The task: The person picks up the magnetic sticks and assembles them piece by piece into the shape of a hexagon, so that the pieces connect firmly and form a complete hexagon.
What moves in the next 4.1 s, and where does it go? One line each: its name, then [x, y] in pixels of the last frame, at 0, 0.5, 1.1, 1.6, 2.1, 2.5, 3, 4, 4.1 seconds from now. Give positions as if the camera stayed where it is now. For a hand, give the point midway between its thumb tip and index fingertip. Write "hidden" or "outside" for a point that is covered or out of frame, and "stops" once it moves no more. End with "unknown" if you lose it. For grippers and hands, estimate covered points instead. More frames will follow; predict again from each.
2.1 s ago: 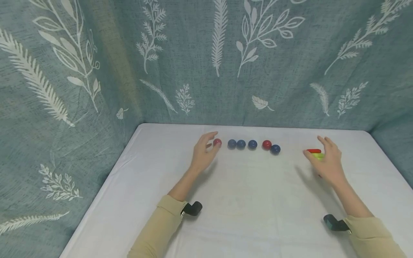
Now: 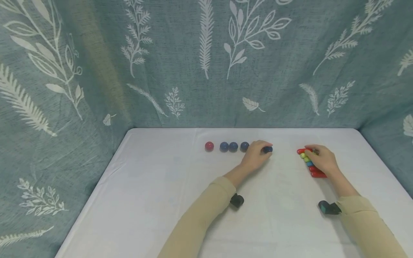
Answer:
dark blue magnetic ball: [268, 150] [268, 149] [268, 148] [269, 152] [268, 161] [261, 167] [248, 180] [217, 194] [215, 195]
left hand: [262, 148] [261, 148] [260, 147] [261, 151] [260, 160] [252, 165] [241, 178] [211, 193] [210, 193]

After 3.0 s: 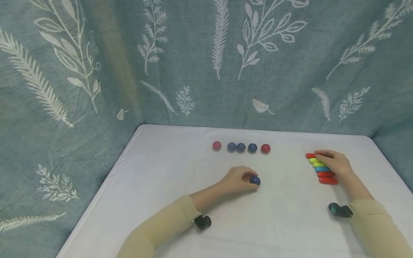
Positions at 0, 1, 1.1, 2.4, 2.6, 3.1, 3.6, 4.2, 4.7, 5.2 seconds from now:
dark blue magnetic ball: [255, 181] [223, 194] [221, 194] [217, 196] stops
red magnetic stick: [312, 156] [312, 156] [312, 156] [298, 150] [290, 154] [266, 170] [246, 184] [234, 192] [231, 194] [230, 195]
left hand: [248, 179] [218, 192] [216, 192] [213, 194] stops
right hand: [305, 153] [304, 152] [304, 152] [285, 150] [278, 153] [255, 169] [235, 184] [223, 192] [221, 192] [227, 185]

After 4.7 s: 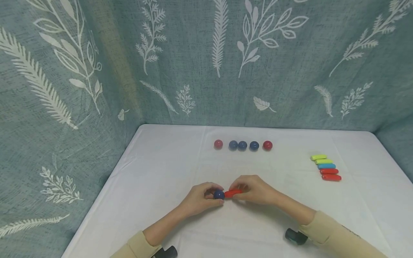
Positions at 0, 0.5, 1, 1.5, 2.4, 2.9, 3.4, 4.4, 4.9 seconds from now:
red magnetic ball: [268, 145] [268, 145] [268, 145] [268, 145] [268, 146] [264, 156] [256, 171] [245, 189] [246, 189]
left hand: [215, 194] [215, 194] [215, 194] [215, 194] [215, 194] [215, 194] [215, 194] [215, 194] [224, 189]
right hand: [224, 192] [229, 184] [252, 158] [260, 145] [257, 145] [253, 154] [245, 168] [236, 188] [236, 188]

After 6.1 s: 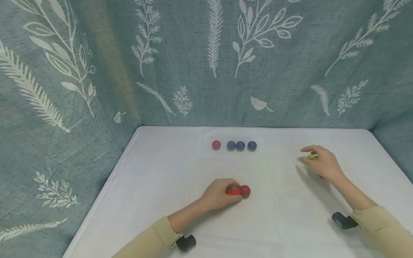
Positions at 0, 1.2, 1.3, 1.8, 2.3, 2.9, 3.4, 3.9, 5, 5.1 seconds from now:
red magnetic ball: [245, 191] [245, 192] [245, 192] [244, 192] [244, 191] [243, 191] [242, 191] [235, 192] stops
yellow magnetic stick: [314, 156] [309, 153] [306, 152] [286, 159] [267, 176] [258, 188] [256, 190] [248, 190] [244, 191] [244, 191]
right hand: [289, 154] [294, 152] [290, 150] [271, 158] [252, 176] [244, 187] [242, 189] [236, 189] [243, 145] [242, 145]

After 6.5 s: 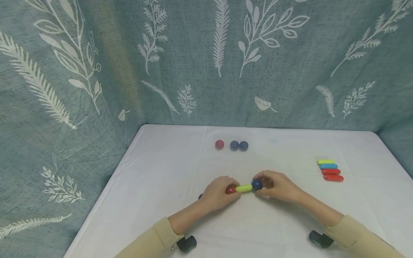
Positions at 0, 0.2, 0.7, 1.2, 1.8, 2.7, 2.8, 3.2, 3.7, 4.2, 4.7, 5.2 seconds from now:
dark blue magnetic ball: [202, 197] [202, 197] [198, 200] [198, 201] [196, 201] [196, 202] [196, 202] [195, 202] [195, 202] [195, 202] [195, 203] [191, 203]
dark blue magnetic ball: [257, 185] [257, 185] [253, 187] [254, 188] [251, 189] [251, 189] [251, 189] [251, 190] [250, 189] [250, 188] [250, 189] [246, 190]
yellow magnetic stick: [326, 162] [326, 162] [326, 162] [326, 162] [326, 161] [314, 159] [310, 159] [290, 165] [271, 179] [264, 185] [263, 186] [260, 187]
left hand: [231, 188] [231, 188] [241, 186] [245, 187] [242, 188] stops
right hand: [246, 185] [246, 185] [244, 186] [265, 175] [309, 160] [295, 158] [292, 158] [274, 163] [255, 179] [249, 185] stops

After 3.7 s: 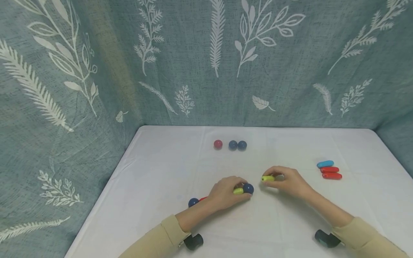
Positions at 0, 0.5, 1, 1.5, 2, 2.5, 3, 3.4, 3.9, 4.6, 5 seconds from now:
dark blue magnetic ball: [194, 203] [193, 203] [193, 203] [190, 204] [183, 204] [182, 204] [180, 204] stops
red magnetic stick: [205, 199] [204, 199] [204, 200] [199, 200] [197, 200] [196, 200] [194, 201] stops
dark blue magnetic ball: [248, 188] [248, 188] [248, 189] [244, 190] [240, 188] [239, 188] [237, 190] [236, 189] [236, 188] [235, 188] hidden
yellow magnetic stick: [269, 178] [262, 185] [261, 185] [258, 187] [250, 187] [250, 188] [249, 190] [249, 189] [248, 187] stops
dark blue magnetic ball: [242, 145] [242, 145] [242, 145] [242, 145] [242, 145] [242, 145] [242, 147] [249, 154] [261, 174] [261, 184] [259, 185]
right hand: [254, 179] [247, 185] [246, 186] [247, 186] [243, 176] [236, 145] [233, 146] [239, 154] [250, 174] [250, 184] [249, 184]

